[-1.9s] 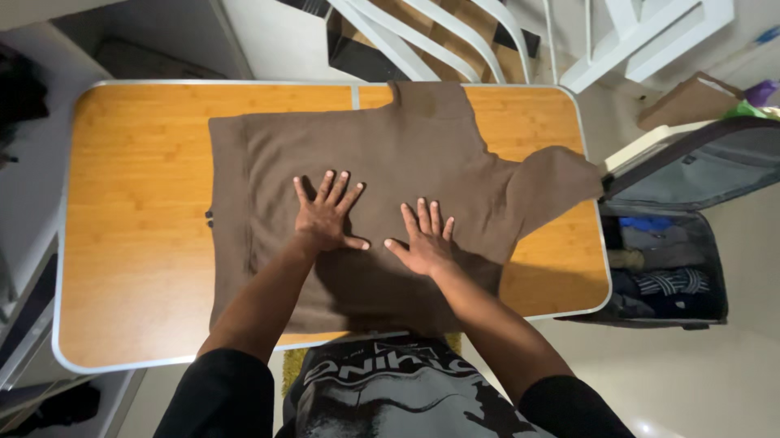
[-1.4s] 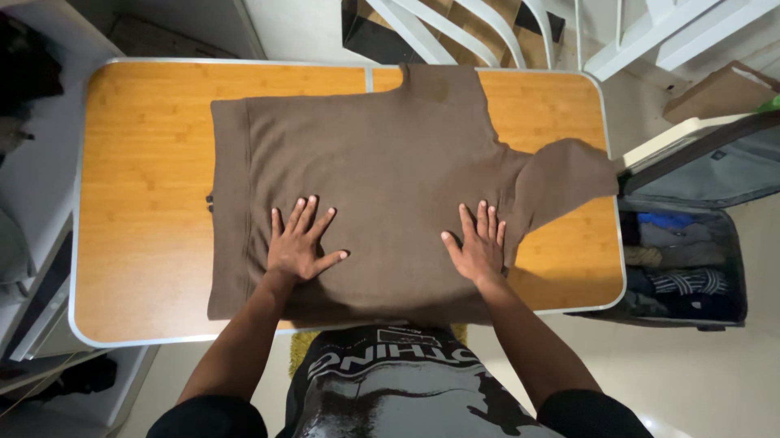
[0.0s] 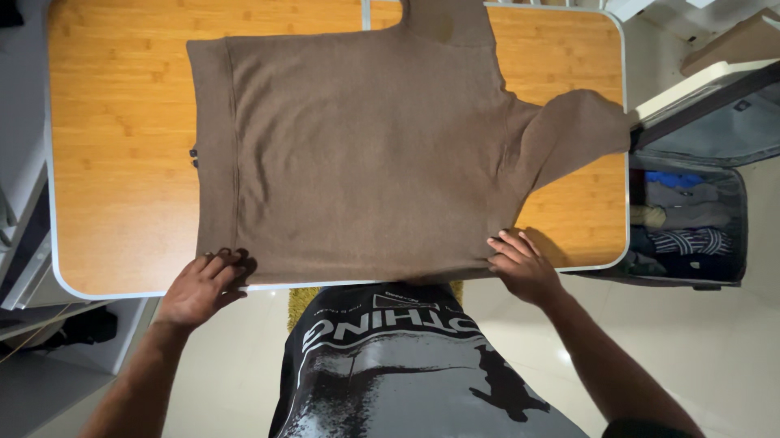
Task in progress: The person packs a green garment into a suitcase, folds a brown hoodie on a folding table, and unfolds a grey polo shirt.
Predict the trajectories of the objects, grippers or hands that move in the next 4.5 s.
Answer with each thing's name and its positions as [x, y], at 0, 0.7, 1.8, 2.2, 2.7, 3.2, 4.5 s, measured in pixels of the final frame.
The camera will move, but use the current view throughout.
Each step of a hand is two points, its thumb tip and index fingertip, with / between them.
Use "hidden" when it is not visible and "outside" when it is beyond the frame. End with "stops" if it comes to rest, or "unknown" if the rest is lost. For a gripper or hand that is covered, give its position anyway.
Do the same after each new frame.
brown hoodie: [375, 152] [377, 137] [384, 123] [380, 125] [387, 126] [397, 133] [412, 120]
left hand: [244, 293]/[246, 264] [214, 204]/[213, 211] [203, 185]/[194, 192] [205, 182]/[194, 184] [226, 183]/[197, 180] [456, 236]/[438, 239] [440, 166]/[431, 167]
right hand: [496, 270]/[494, 262] [512, 190]/[512, 191] [505, 179]/[522, 174] [509, 161]/[517, 157] [507, 166]/[530, 157] [511, 215]/[524, 215] [510, 141]/[505, 123]

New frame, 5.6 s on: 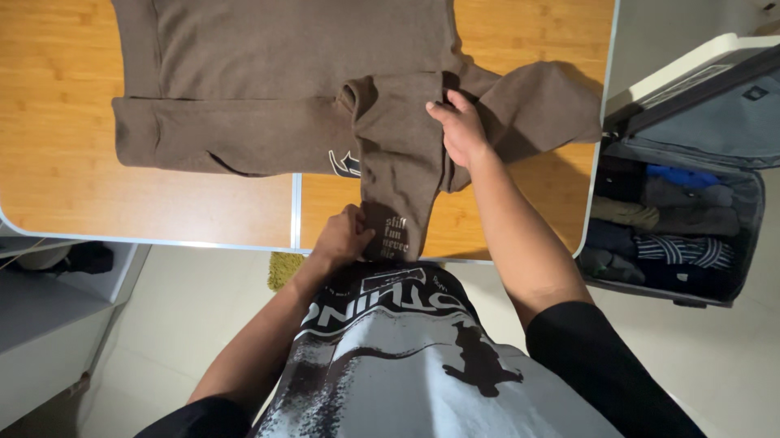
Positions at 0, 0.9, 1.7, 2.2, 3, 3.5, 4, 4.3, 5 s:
brown hoodie: [331, 83] [347, 91] [343, 96] [343, 94] [349, 98] stops
left hand: [372, 231]/[359, 218] [345, 163]/[353, 157] [271, 166]/[277, 114] [303, 220]/[322, 144] [221, 137]/[270, 147] [281, 178]/[285, 150] [217, 124]/[214, 120] [215, 140]/[212, 128] [298, 157]/[284, 113]
right hand: [431, 105]/[434, 89] [438, 108]/[447, 96] [441, 100]/[443, 98] [454, 105]/[461, 98] [438, 109]/[453, 108] [452, 130]/[465, 113] [428, 117]/[430, 104] [447, 103]/[445, 105] [345, 148]/[360, 113]

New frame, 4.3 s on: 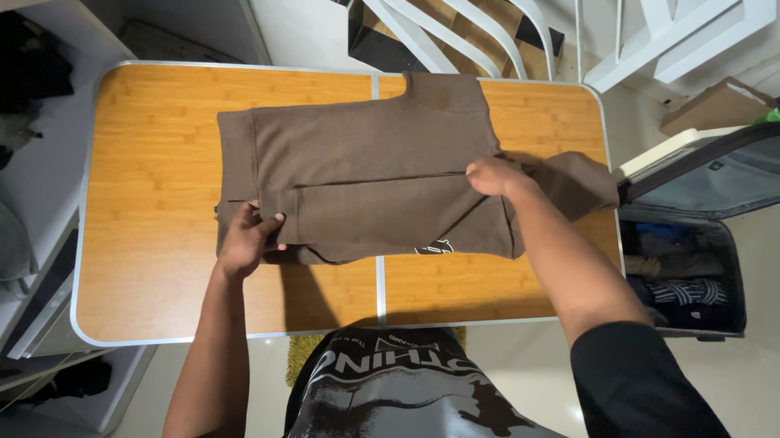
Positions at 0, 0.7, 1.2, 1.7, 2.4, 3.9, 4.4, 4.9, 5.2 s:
left hand: [276, 220]/[269, 210] [354, 230]/[339, 193] [335, 234]/[310, 196] [309, 242]/[285, 204] [238, 250]/[227, 253] [243, 232]/[216, 216] [374, 224]/[363, 196] [346, 222]/[325, 205] [305, 224]/[292, 203]
right hand: [472, 176]/[467, 178] [392, 219]/[402, 189] [413, 212]/[430, 182] [427, 216]/[436, 189] [499, 225]/[510, 221] [504, 222]/[508, 233] [484, 202]/[493, 188] [478, 198]/[490, 182] [432, 213]/[454, 180]

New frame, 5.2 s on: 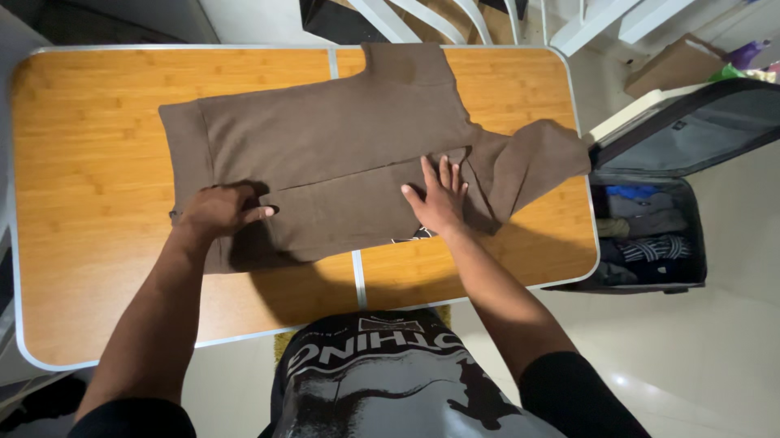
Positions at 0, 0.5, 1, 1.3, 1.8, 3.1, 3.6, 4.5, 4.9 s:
brown hoodie: [358, 165] [358, 171] [355, 173] [348, 167] [340, 192] [371, 202] [368, 198] [374, 200] [374, 191]
left hand: [273, 217]/[258, 195] [291, 236]/[277, 204] [284, 241]/[270, 208] [268, 186]/[247, 177] [183, 136]/[173, 114] [196, 232]/[200, 219] [192, 234]/[203, 221] [382, 170]/[369, 165] [371, 212]/[359, 205]
right hand: [406, 193]/[426, 158] [412, 202]/[431, 172] [408, 210]/[425, 180] [410, 175]/[426, 167] [417, 73]/[434, 65] [466, 150]/[468, 153] [460, 164]/[462, 163] [448, 187]/[449, 184] [447, 192]/[449, 195]

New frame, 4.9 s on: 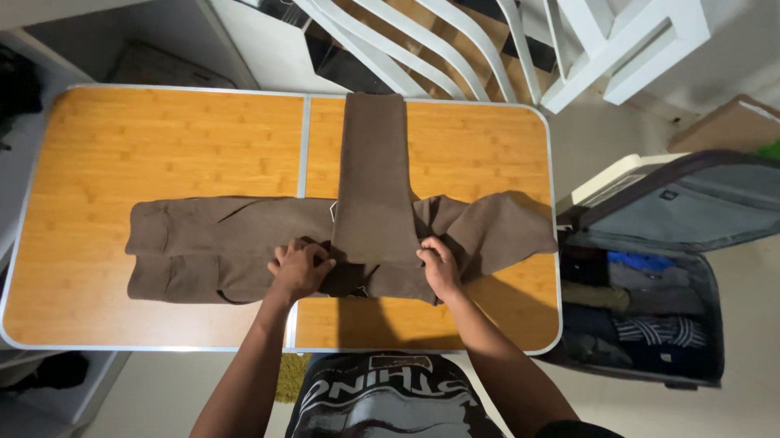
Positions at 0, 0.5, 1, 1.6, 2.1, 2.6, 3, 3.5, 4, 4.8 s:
brown hoodie: [344, 243] [348, 246] [346, 255] [342, 251] [329, 249] [324, 250] [318, 252] [323, 254] [325, 255] [333, 250]
left hand: [334, 265]/[326, 256] [382, 191]/[374, 169] [385, 152]/[399, 146] [319, 160]/[327, 156] [208, 253]/[213, 235] [178, 281]/[189, 263] [160, 271]/[174, 256] [155, 266]/[165, 256] [170, 292]/[175, 268] [237, 234]/[229, 217]
right hand: [420, 250]/[422, 253] [399, 254]/[412, 241] [394, 265]/[388, 238] [394, 266]/[387, 238] [397, 264]/[394, 239] [401, 266]/[398, 256] [405, 263]/[403, 258] [401, 256]/[401, 247] [401, 271]/[406, 262] [351, 225]/[353, 210]

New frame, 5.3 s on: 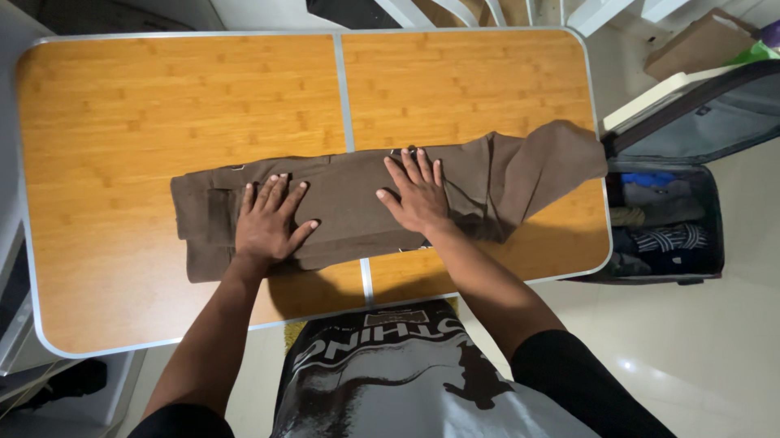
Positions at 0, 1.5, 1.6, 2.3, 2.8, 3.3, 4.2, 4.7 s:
brown hoodie: [378, 203] [383, 203] [386, 203] [387, 195] [409, 198] [388, 197] [390, 199] [398, 201]
left hand: [316, 222]/[301, 181] [545, 195]/[528, 158] [539, 179]/[527, 162] [537, 179]/[526, 157] [560, 188]/[545, 166] [548, 242]/[558, 215] [534, 169]/[531, 155] [537, 174]/[540, 154]
right hand: [380, 193]/[389, 159] [563, 170]/[548, 169] [587, 168]/[589, 169] [536, 158]/[522, 157] [587, 129]/[561, 130] [587, 97]/[564, 108] [588, 149]/[581, 149] [565, 171]/[544, 173]

